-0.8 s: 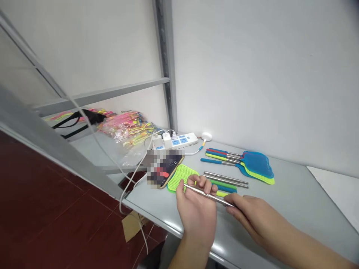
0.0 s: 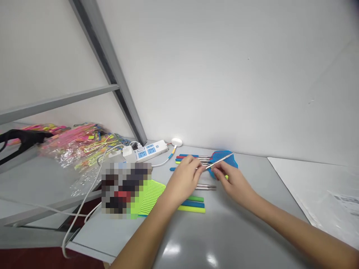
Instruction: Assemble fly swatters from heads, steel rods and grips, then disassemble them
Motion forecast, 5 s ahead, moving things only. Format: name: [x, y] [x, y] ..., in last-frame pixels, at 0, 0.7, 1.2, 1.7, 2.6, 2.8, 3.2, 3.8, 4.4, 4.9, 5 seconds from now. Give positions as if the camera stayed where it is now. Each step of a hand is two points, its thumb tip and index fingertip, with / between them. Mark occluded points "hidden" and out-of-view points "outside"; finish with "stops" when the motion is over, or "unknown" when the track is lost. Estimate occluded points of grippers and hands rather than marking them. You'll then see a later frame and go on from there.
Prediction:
steel rod: [218, 161] [201, 168] [190, 185] [200, 182] stops
blue swatter head: [224, 161] [224, 161] [224, 161] [224, 161] [231, 156] [253, 164] outside [309, 257] outside [317, 218] [320, 223]
steel rod: hidden hidden hidden hidden [200, 161] [212, 164] outside outside [286, 214] [236, 220] [237, 222]
blue swatter grip: hidden hidden hidden hidden [188, 158] [196, 160] [227, 252] outside outside [209, 221] [204, 214]
left hand: [204, 167]/[204, 173] [187, 200]/[186, 182] [190, 214]/[191, 194] [213, 225]/[200, 185] [213, 207]/[209, 183] [212, 209]/[208, 185] outside/[215, 250] outside outside [201, 223]/[205, 219] [197, 217]/[199, 214]
right hand: [216, 167]/[213, 172] [214, 167]/[214, 170] [201, 182]/[198, 186] [204, 175]/[202, 176] [202, 160]/[201, 160] [211, 168]/[209, 167] outside outside [322, 225]/[297, 210] [267, 227]/[246, 215] [267, 229]/[246, 216]

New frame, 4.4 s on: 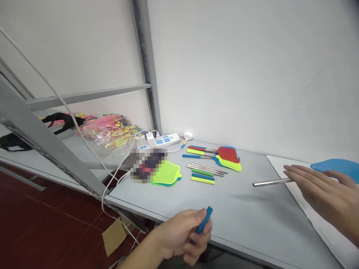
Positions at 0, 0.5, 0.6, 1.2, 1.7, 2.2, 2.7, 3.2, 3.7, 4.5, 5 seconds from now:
blue swatter head: [338, 168] [303, 195] [305, 199] [285, 197] [280, 200] [275, 207] [263, 221] [262, 221] [279, 212] [214, 211] [183, 208]
steel rod: [275, 182] [237, 193] [237, 195] [231, 205] [227, 206] [228, 211] [205, 215] [199, 205] [184, 197] [196, 206] [156, 205]
blue swatter grip: [204, 220] [213, 193] [210, 188] [204, 183] [210, 184] [203, 184] stops
left hand: [208, 209]/[207, 235] [209, 192]/[212, 189] [205, 187]/[207, 186] [198, 181]/[199, 181] [211, 190]/[213, 188] [214, 217]/[214, 216] [219, 217]/[215, 219] [229, 215]/[233, 214] [217, 206]/[207, 210] [208, 198]/[206, 195] [161, 181]/[154, 194]
right hand: [300, 187]/[282, 176] [261, 197]/[245, 189] [261, 199]/[245, 190] [250, 205]/[237, 196] [246, 206]/[237, 199] [273, 220]/[289, 189] [274, 220]/[262, 204] [266, 217]/[257, 203] [275, 212]/[275, 210] [209, 217]/[199, 183] [188, 232]/[169, 193]

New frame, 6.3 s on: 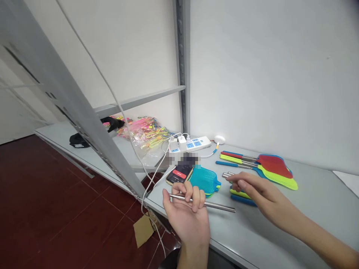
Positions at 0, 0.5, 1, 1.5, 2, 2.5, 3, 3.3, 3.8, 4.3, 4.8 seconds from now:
steel rod: [203, 203] [272, 169] [263, 171] [259, 174] [249, 174] stops
red swatter head: [275, 166] [275, 166] [275, 166] [275, 166] [275, 166] [275, 166] [275, 166] [275, 166] [277, 162] [313, 171] outside
steel rod: [250, 160] [250, 160] [250, 160] [250, 160] [250, 160] [250, 160] [250, 160] [250, 160] [248, 159] [270, 158] [304, 178]
red swatter grip: [232, 155] [232, 155] [232, 155] [232, 155] [232, 155] [232, 155] [232, 155] [232, 155] [231, 154] [248, 150] [286, 235]
left hand: [172, 187]/[184, 195] [279, 171]/[286, 168] [254, 170]/[254, 175] [245, 172]/[254, 176] [259, 183]/[259, 172] [261, 188]/[257, 176] [256, 186]/[254, 175] [264, 192]/[258, 176] [275, 204]/[258, 177] [279, 197]/[266, 176] [287, 241]/[270, 233]
right hand: [236, 187]/[224, 181] [276, 179]/[263, 180] [295, 185]/[283, 177] [284, 190]/[277, 183] [277, 195]/[274, 182] [271, 196]/[272, 182] [265, 198]/[268, 183] [277, 190]/[271, 180] [245, 154]/[244, 156] [265, 156]/[266, 162] [305, 240]/[314, 256]

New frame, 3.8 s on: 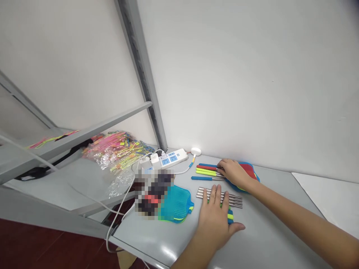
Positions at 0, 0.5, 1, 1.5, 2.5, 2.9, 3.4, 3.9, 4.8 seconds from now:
red swatter head: [248, 171] [275, 182] [337, 268] outside outside outside outside [283, 257] [239, 229]
steel rod: [223, 170] [240, 172] [267, 194] [309, 226] [272, 253] [271, 248] [273, 258] [309, 201] [261, 180]
red swatter grip: [207, 167] [219, 167] [249, 259] outside [225, 219] [225, 217] [217, 217] stops
left hand: [243, 223]/[230, 192] [245, 218]/[235, 194] outside/[236, 262] outside [222, 220]/[223, 216] [223, 221]/[220, 225] [251, 264]/[246, 248] [227, 240]/[219, 212] [220, 227]/[215, 201]
right hand: [219, 168]/[219, 169] [233, 174]/[235, 178] [265, 264]/outside [355, 261]/[335, 241] outside/[288, 263] outside/[287, 257] outside [316, 227]/[293, 222] [258, 199]/[245, 199]

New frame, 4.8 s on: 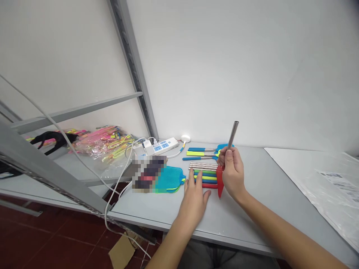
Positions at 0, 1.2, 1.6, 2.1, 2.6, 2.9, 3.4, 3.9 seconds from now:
red swatter head: [220, 182] [216, 220] [207, 221] [196, 212] [187, 202] [172, 179] [169, 178] [169, 178]
steel rod: [232, 139] [266, 171] [269, 181] [348, 171] [202, 173] [180, 162] [173, 176] [177, 182]
left hand: [207, 190]/[202, 172] [213, 203]/[216, 195] [205, 204]/[208, 197] [192, 203]/[194, 197] [177, 208]/[181, 195] [165, 201]/[164, 190] [163, 198]/[165, 191] [157, 191]/[149, 179]
right hand: [230, 150]/[222, 154] [265, 157]/[270, 178] [254, 171]/[255, 193] [320, 165]/[316, 185] [199, 193]/[202, 197] [178, 173]/[185, 176] [176, 181]/[178, 179] [188, 184]/[197, 188]

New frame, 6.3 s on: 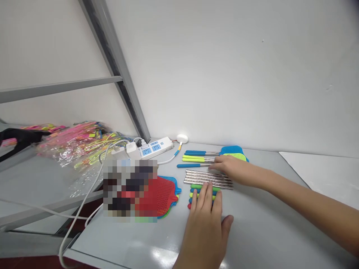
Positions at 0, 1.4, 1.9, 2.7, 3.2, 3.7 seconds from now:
lime green swatter head: [236, 157] hidden hidden [334, 207] [324, 219] [321, 218]
steel rod: [210, 159] hidden hidden [251, 217] [246, 215] [246, 217]
lime green swatter grip: [194, 159] [231, 182] [278, 222] [219, 235] [215, 215] [212, 213]
left hand: [229, 217]/[222, 192] [234, 199]/[230, 183] [273, 226]/[256, 215] [206, 238]/[217, 234] [211, 218]/[210, 217] [208, 215]/[207, 208]
right hand: [223, 169]/[210, 172] [252, 189]/[258, 195] [298, 228]/[306, 236] [280, 221]/[269, 218] [267, 223]/[260, 216] [266, 224]/[259, 217]

